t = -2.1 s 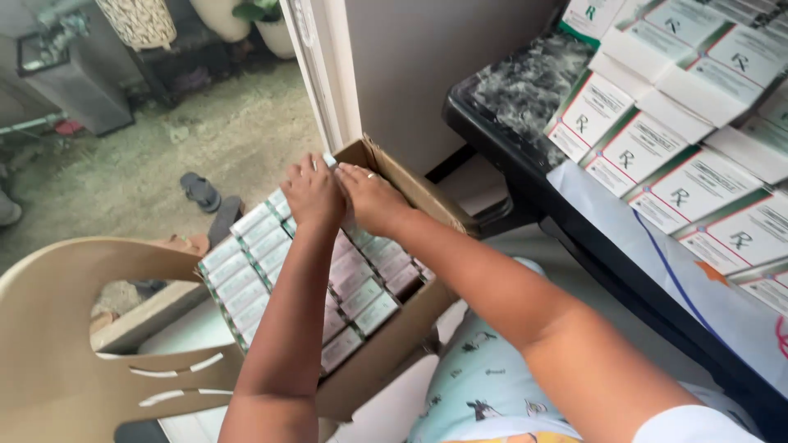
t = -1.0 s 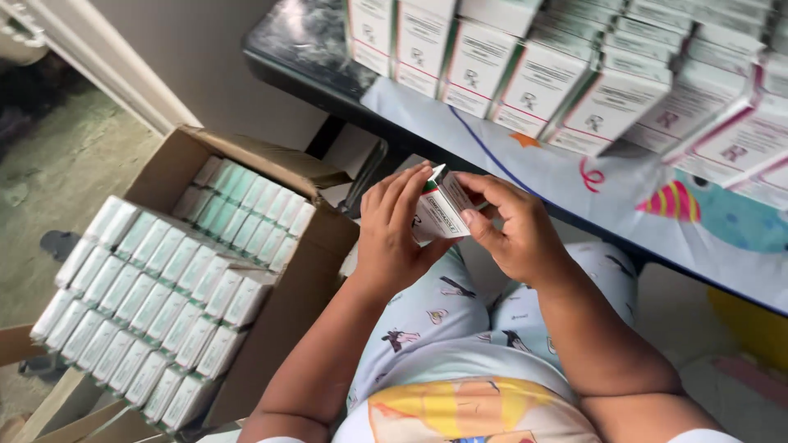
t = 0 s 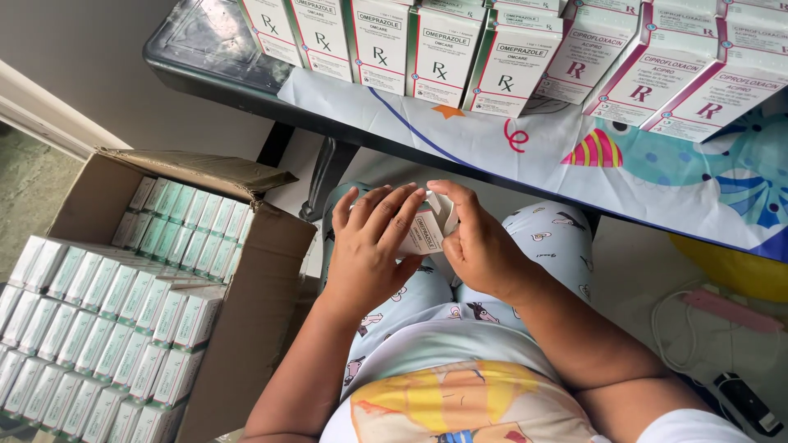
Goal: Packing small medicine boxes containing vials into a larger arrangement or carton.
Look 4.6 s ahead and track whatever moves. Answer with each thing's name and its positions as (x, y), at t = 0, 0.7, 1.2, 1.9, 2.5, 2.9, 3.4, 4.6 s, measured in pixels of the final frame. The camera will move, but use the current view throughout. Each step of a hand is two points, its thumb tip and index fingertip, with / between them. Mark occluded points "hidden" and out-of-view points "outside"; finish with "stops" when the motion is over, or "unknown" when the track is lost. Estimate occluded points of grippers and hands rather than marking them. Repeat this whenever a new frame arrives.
white and green omeprazole box: (419, 226) (414, 229) (391, 220) (396, 224) (404, 228) (403, 230) (407, 229) (411, 241)
clear plastic tray with vial and ampoule: hidden hidden (466, 196) (464, 193) (456, 194) (451, 202) (419, 210) hidden
left hand: (423, 253)/(421, 190) (420, 253)/(427, 196) (393, 246)/(385, 179) (406, 255)/(389, 185) (421, 252)/(393, 188) (416, 252)/(388, 191) (423, 251)/(384, 190) (450, 268)/(394, 203)
right hand: (457, 233)/(439, 184) (431, 252)/(425, 237) (515, 167)/(506, 178) (509, 167)/(508, 175) (501, 173)/(503, 181) (492, 182)/(493, 187) (432, 220)/(430, 201) (431, 240)/(426, 216)

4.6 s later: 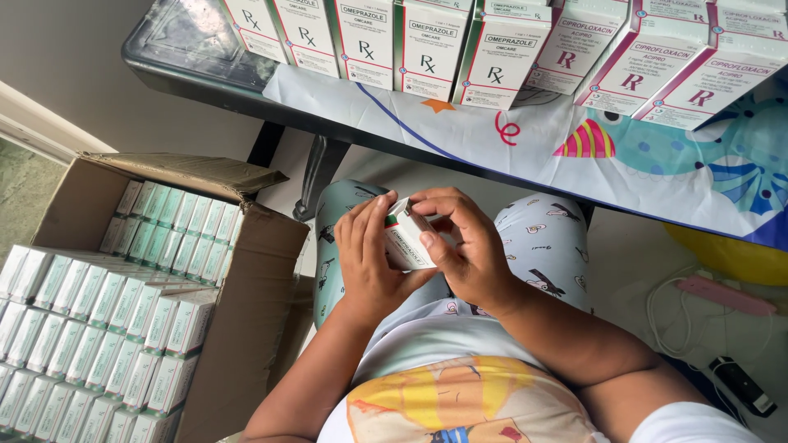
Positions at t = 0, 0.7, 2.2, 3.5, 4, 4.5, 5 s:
white and green omeprazole box: (406, 236) (406, 238) (406, 233) outside outside hidden hidden
white and green omeprazole box: (188, 325) (188, 325) (188, 325) (188, 325) (188, 325) (188, 325) (212, 343)
left hand: (447, 262)/(387, 198) (441, 261)/(396, 201) (440, 261)/(390, 193) outside outside (258, 18)/outside (195, 357)/(173, 351)

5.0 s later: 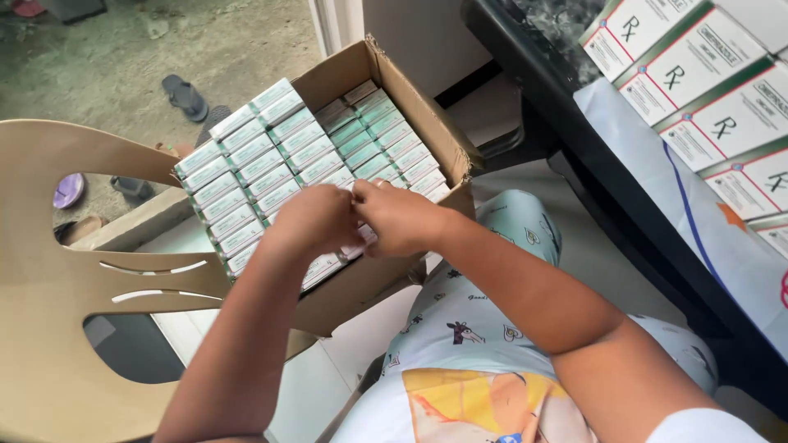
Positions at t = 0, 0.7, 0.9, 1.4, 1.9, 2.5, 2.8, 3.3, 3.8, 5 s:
white and green omeprazole box: (358, 234) (468, 197) (574, 238) (623, 313) (613, 320) (611, 319) (606, 317) (613, 313) (603, 301) (602, 302)
left hand: (356, 238)/(342, 219) (474, 224)/(464, 166) (587, 282)/(585, 193) (632, 352)/(682, 307) (614, 363)/(672, 318) (601, 354)/(668, 318) (604, 353)/(670, 316) (620, 352)/(662, 299) (601, 330)/(653, 278) (609, 341)/(641, 276)
right hand: (368, 251)/(356, 220) (494, 220)/(499, 169) (581, 272)/(607, 225) (658, 351)/(696, 315) (651, 350)/(684, 312) (649, 358)/(687, 314) (646, 354)/(673, 310) (679, 351)/(669, 335) (731, 359)/(711, 350) (722, 355)/(727, 360)

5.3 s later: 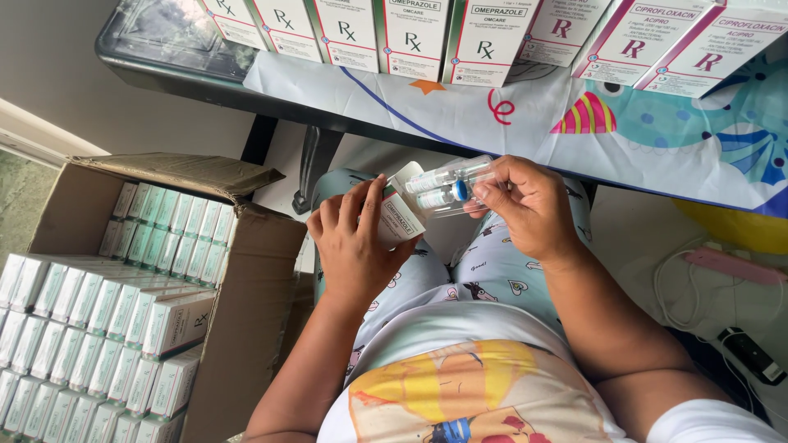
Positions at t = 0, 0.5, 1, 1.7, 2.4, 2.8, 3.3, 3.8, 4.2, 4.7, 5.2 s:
white and green omeprazole box: (394, 214) (404, 224) (400, 222) (414, 227) (401, 227) (438, 110) hidden hidden hidden hidden hidden
white and green omeprazole box: (175, 320) (175, 320) (175, 320) (175, 320) (175, 320) (175, 320) (175, 320) (175, 320) (186, 317) (199, 314) (343, 214)
clear plastic tray with vial and ampoule: (448, 187) (423, 201) hidden hidden hidden hidden hidden hidden hidden hidden hidden
left hand: (415, 237)/(380, 177) (425, 246)/(395, 187) (424, 241)/(384, 182) (436, 249)/(405, 191) (427, 243)/(380, 186) (443, 193)/(351, 100) (435, 41)/outside (370, 112)/(333, 70) (156, 293)/(153, 293) (199, 339)/(163, 322) (358, 253)/(273, 190)
right hand: (481, 188)/(482, 188) (430, 221)/(436, 211) (434, 230)/(421, 213) (431, 236)/(426, 206) (406, 247)/(396, 197) (481, 103)/(482, 62) unknown

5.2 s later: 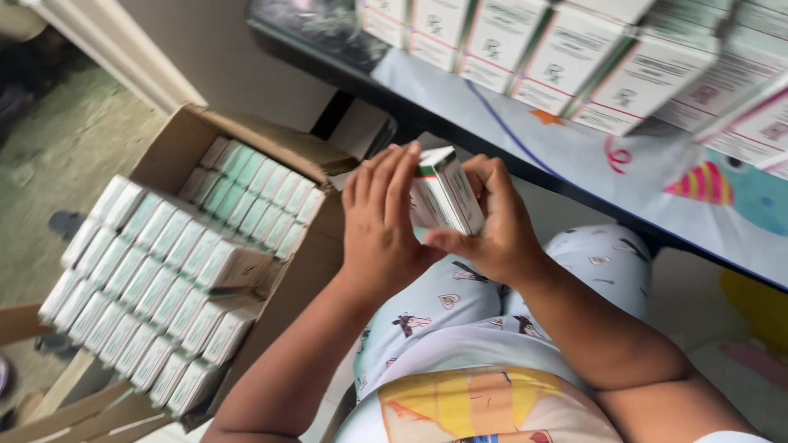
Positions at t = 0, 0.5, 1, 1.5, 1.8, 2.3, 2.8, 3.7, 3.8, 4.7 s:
white and green omeprazole box: (443, 192) (508, 237) (500, 245) (493, 235) (478, 228) (480, 226) (493, 238) (499, 241) stops
clear plastic tray with vial and ampoule: hidden hidden hidden hidden (539, 217) (556, 215) (550, 220) hidden hidden hidden
left hand: (456, 229)/(415, 148) (508, 264)/(518, 205) (499, 267)/(512, 213) (493, 255)/(506, 204) (484, 250)/(487, 194) (485, 256)/(482, 195) (499, 264)/(492, 205) (512, 266)/(494, 206) stops
right hand: (433, 234)/(458, 179) (538, 249)/(531, 211) (533, 254)/(532, 202) (515, 262)/(507, 245) (591, 214)/(578, 217) (620, 200)/(602, 206) (593, 208)/(583, 211) (554, 235)/(554, 208) (540, 241)/(534, 219) (521, 249)/(513, 225)

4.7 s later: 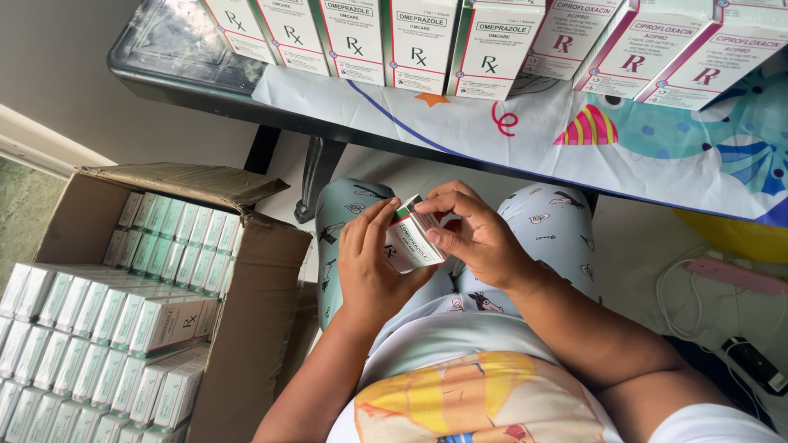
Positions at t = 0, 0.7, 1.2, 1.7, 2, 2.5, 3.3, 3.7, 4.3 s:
white and green omeprazole box: (414, 235) (443, 162) outside hidden hidden hidden hidden hidden hidden
white and green omeprazole box: (167, 322) (167, 322) (167, 322) (167, 322) (180, 320) (199, 316) (399, 230) (437, 236) (434, 243)
left hand: (435, 256)/(396, 201) (452, 233)/(381, 158) outside (384, 73)/(348, 29) (192, 242)/(189, 238) (191, 327)/(177, 313) (417, 258)/(378, 191) (446, 264)/(436, 198) (441, 262)/(428, 204)
right hand: (432, 234)/(420, 212) (477, 146)/(486, 113) unknown

